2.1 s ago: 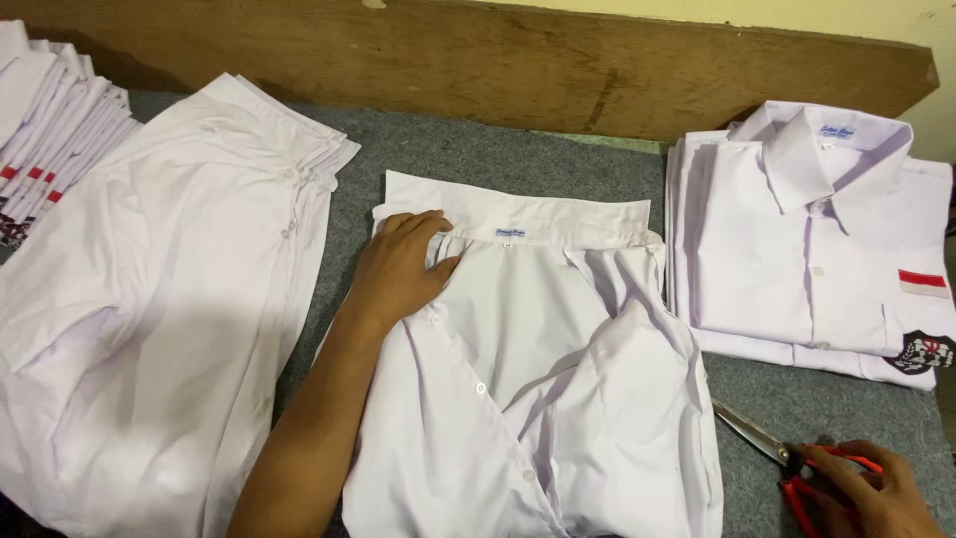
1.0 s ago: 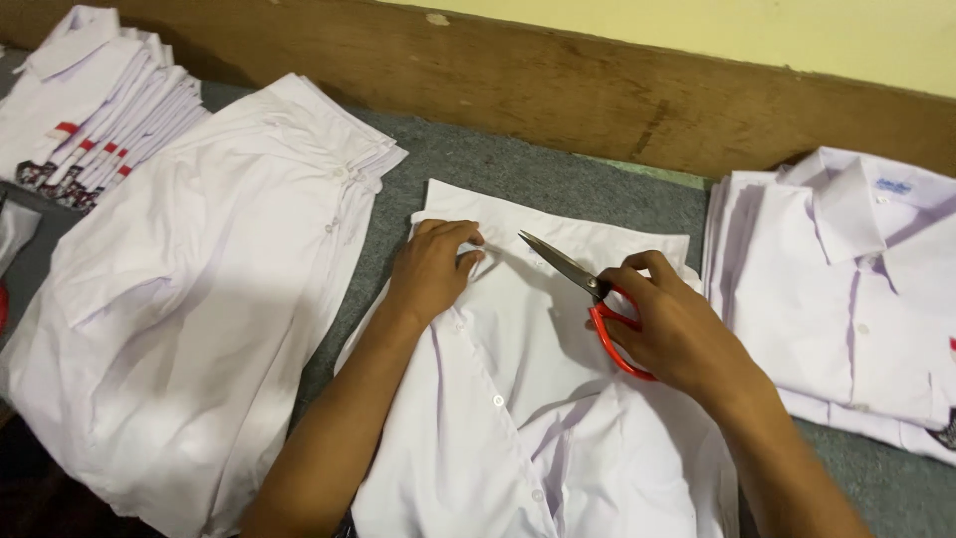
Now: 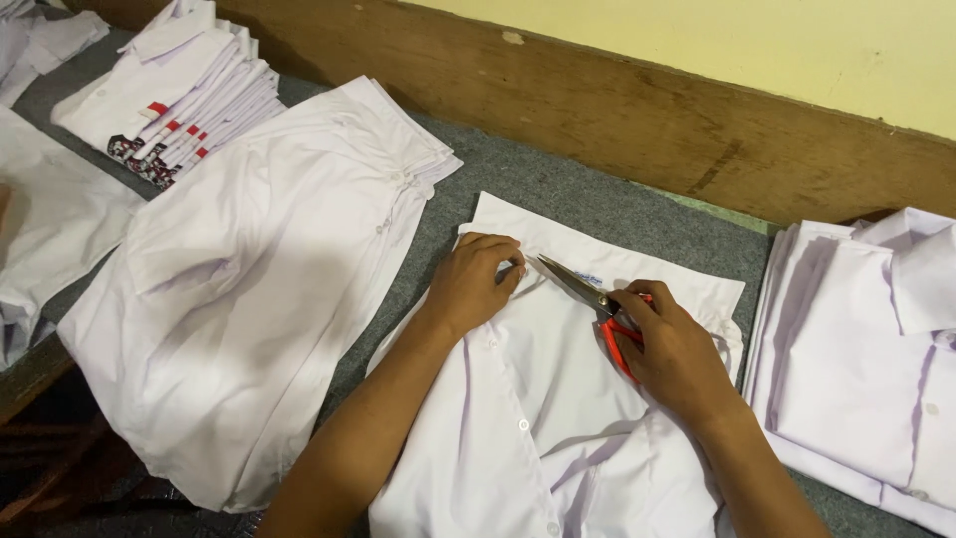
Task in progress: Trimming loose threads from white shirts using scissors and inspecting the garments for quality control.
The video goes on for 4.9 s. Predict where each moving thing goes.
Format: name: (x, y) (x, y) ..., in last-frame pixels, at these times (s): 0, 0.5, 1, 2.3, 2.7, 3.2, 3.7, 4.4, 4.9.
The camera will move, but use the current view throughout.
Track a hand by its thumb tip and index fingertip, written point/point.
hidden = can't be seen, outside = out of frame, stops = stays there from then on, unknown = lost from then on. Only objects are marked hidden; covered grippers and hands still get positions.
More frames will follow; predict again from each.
left hand: (518, 269)/(521, 265) (517, 270)/(520, 267) (515, 271)/(520, 266) (519, 280)/(528, 253) (525, 260)/(525, 259) (503, 226)/(508, 230) (522, 271)/(529, 261) (505, 233)/(509, 233) (470, 225)/(480, 210)

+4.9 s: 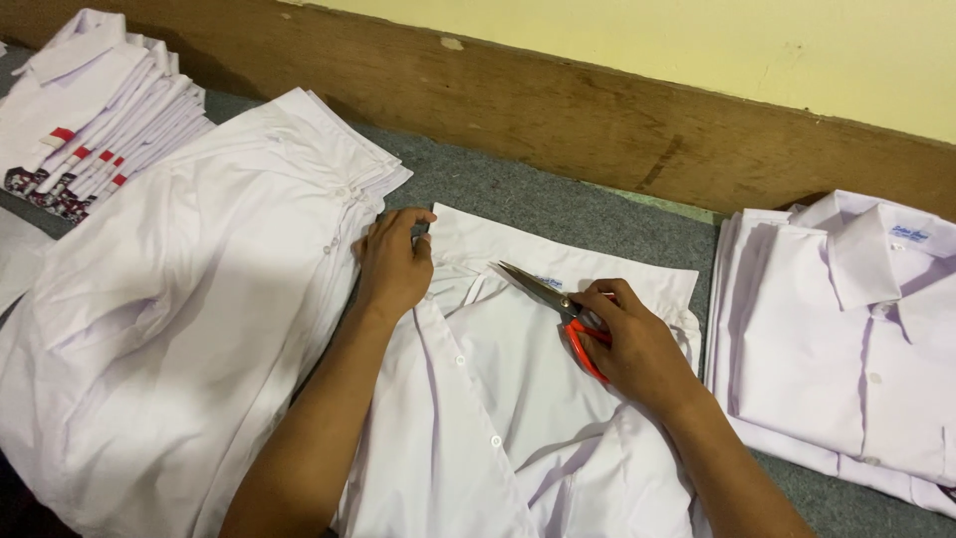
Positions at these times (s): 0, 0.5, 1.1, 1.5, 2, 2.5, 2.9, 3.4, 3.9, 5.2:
red-handled scissors: (572, 308) (568, 307) (564, 313) (561, 313) (560, 306) (570, 299) (568, 302) (567, 303) (563, 303) (656, 221)
left hand: (421, 239)/(431, 222) (433, 248)/(435, 235) (478, 291)/(479, 269) (481, 295)/(482, 268) (470, 279)/(484, 264) (480, 271)/(481, 265) (474, 263)/(473, 268) (482, 277)/(481, 274) (486, 279)/(484, 278) (421, 258)/(419, 248)
right hand: (578, 333)/(570, 297) (578, 332)/(570, 296) (577, 341)/(568, 301) (578, 342)/(567, 304) (582, 338)/(566, 300) (591, 331)/(575, 291) (587, 332)/(570, 292) (586, 335)/(569, 293) (585, 332)/(567, 295) (672, 239)/(663, 211)

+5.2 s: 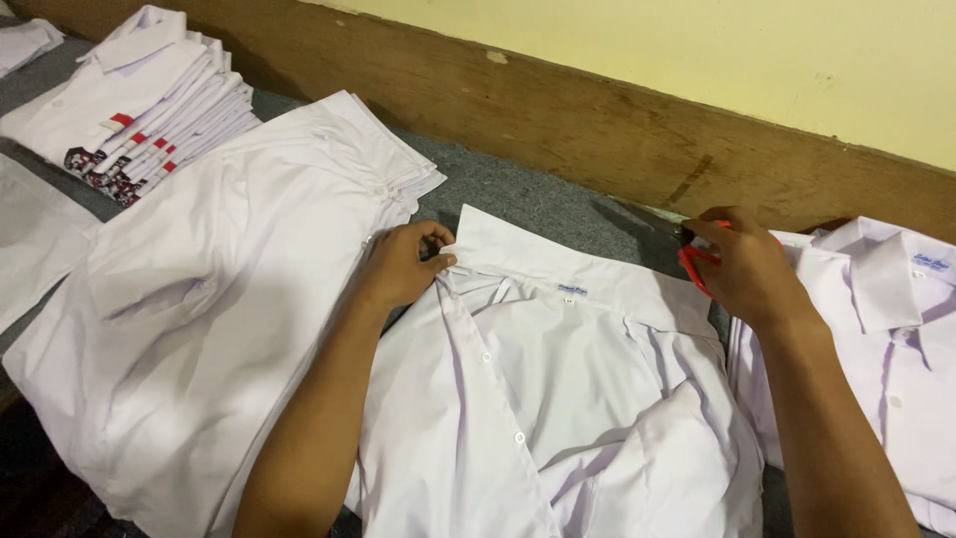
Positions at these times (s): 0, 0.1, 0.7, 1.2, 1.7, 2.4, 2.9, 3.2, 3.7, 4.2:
left hand: (452, 257)/(451, 247) (451, 258)/(452, 249) (454, 249)/(454, 241) (460, 244)/(448, 242) (623, 293)/(646, 242) (638, 273)/(646, 271) (610, 227)/(617, 241) (486, 201)/(476, 177) (460, 251)/(454, 230) (486, 253)/(490, 242)
right hand: (695, 255)/(688, 228) (684, 252)/(669, 226) (744, 287)/(730, 294) (711, 344)/(721, 341) (712, 353)/(719, 342) (724, 266)/(734, 242) (708, 255)/(711, 235) (716, 319)/(714, 289) (694, 335)/(735, 285) (704, 322)/(706, 303)

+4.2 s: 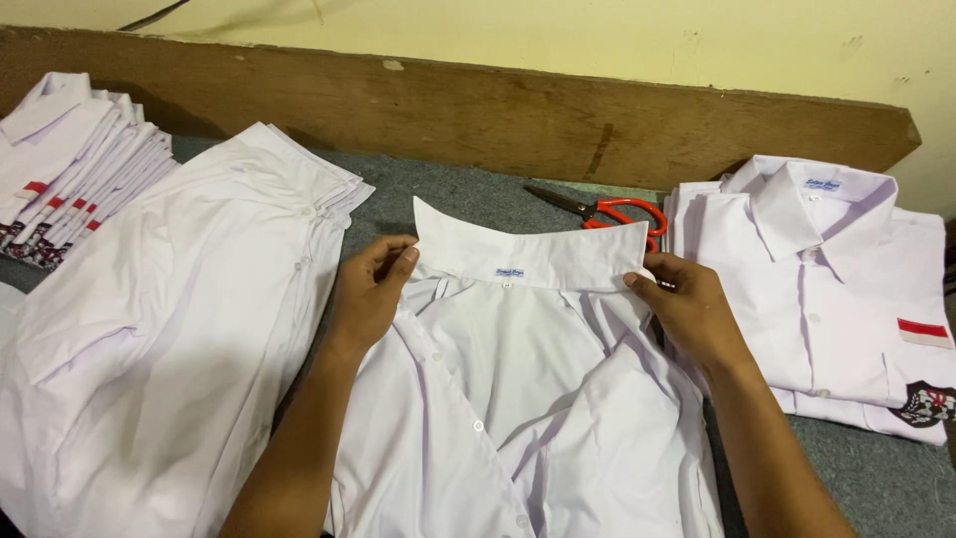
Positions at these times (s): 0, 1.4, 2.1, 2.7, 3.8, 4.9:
left hand: (413, 253)/(418, 243) (459, 287)/(456, 257) (401, 263)/(396, 237) (396, 249)/(385, 244) (419, 245)/(416, 247) (449, 259)/(428, 210)
right hand: (630, 280)/(630, 262) (601, 301)/(625, 275) (685, 287)/(687, 272) (679, 272)/(686, 270) (692, 262)/(698, 261) (649, 285)/(678, 255)

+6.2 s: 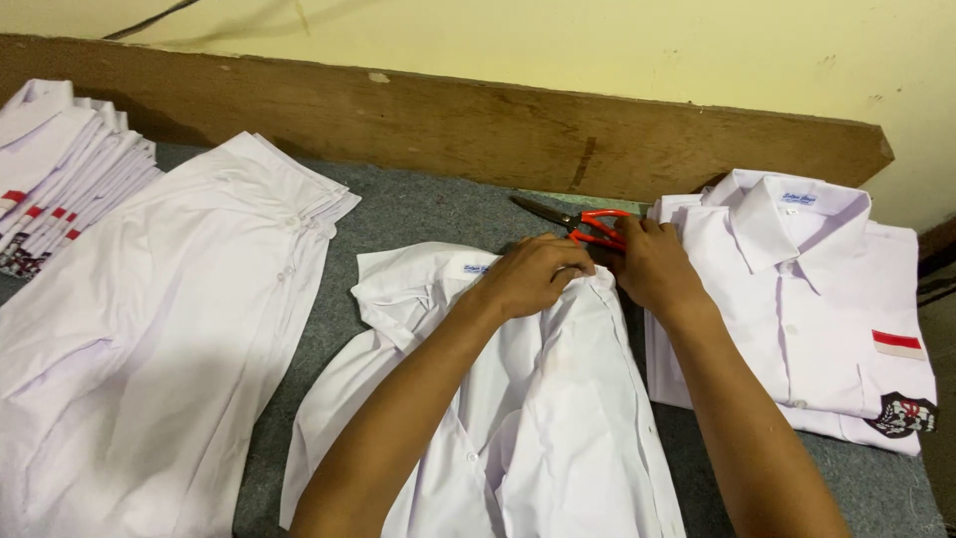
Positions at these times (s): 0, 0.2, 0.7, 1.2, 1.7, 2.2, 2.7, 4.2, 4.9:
red-handled scissors: (572, 223) (571, 224) (628, 215) (679, 327) (655, 351) (657, 354) (651, 353) (638, 357) (666, 349)
left hand: (578, 271)/(589, 274) (576, 274)/(584, 272) (572, 271)/(589, 273) (583, 293)/(589, 286) stops
right hand: (618, 260)/(620, 226) (622, 258)/(618, 224) (652, 260)/(670, 223) (674, 389)/(703, 332) (669, 413)/(690, 361) (676, 404)/(693, 359) (669, 402)/(684, 356) (651, 408)/(676, 377) (667, 401)/(693, 360)

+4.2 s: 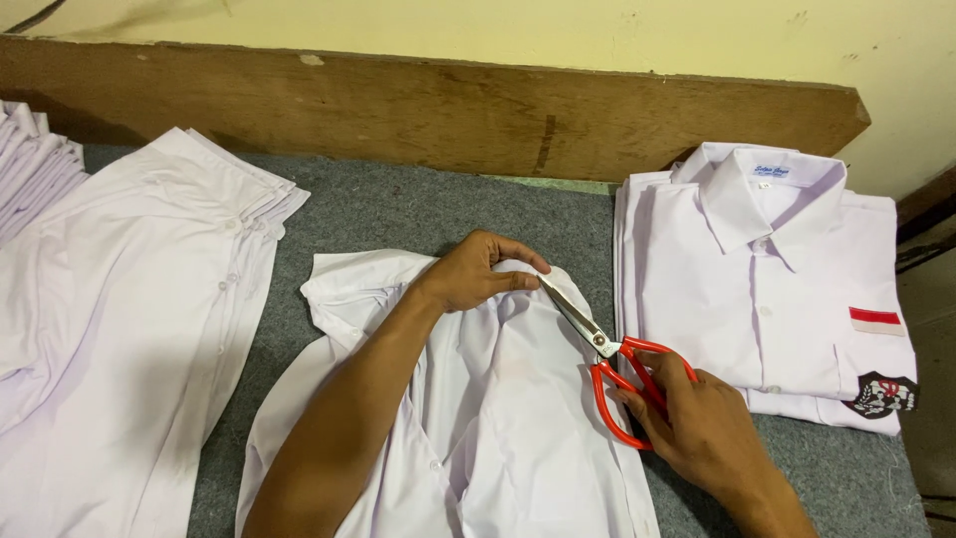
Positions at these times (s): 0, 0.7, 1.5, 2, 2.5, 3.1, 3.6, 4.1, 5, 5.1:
red-handled scissors: (605, 348) (631, 340) (667, 318) (664, 314) (587, 207) (560, 218) stops
unbuttoned white shirt: (454, 412) (458, 412) (459, 420) (459, 420) (461, 424) (447, 433) outside outside (467, 417) (464, 413)
left hand: (539, 284)/(548, 272) (543, 285)/(548, 272) (523, 204)/(533, 166) (550, 233)/(566, 185) (315, 289)/(293, 282) (282, 303)/(268, 282) unknown
right hand: (621, 400)/(647, 365) (636, 394)/(662, 349) (663, 364)/(692, 338) (667, 358)/(698, 334) (600, 238)/(621, 215) (542, 324)/(556, 285) outside/(756, 485) unknown

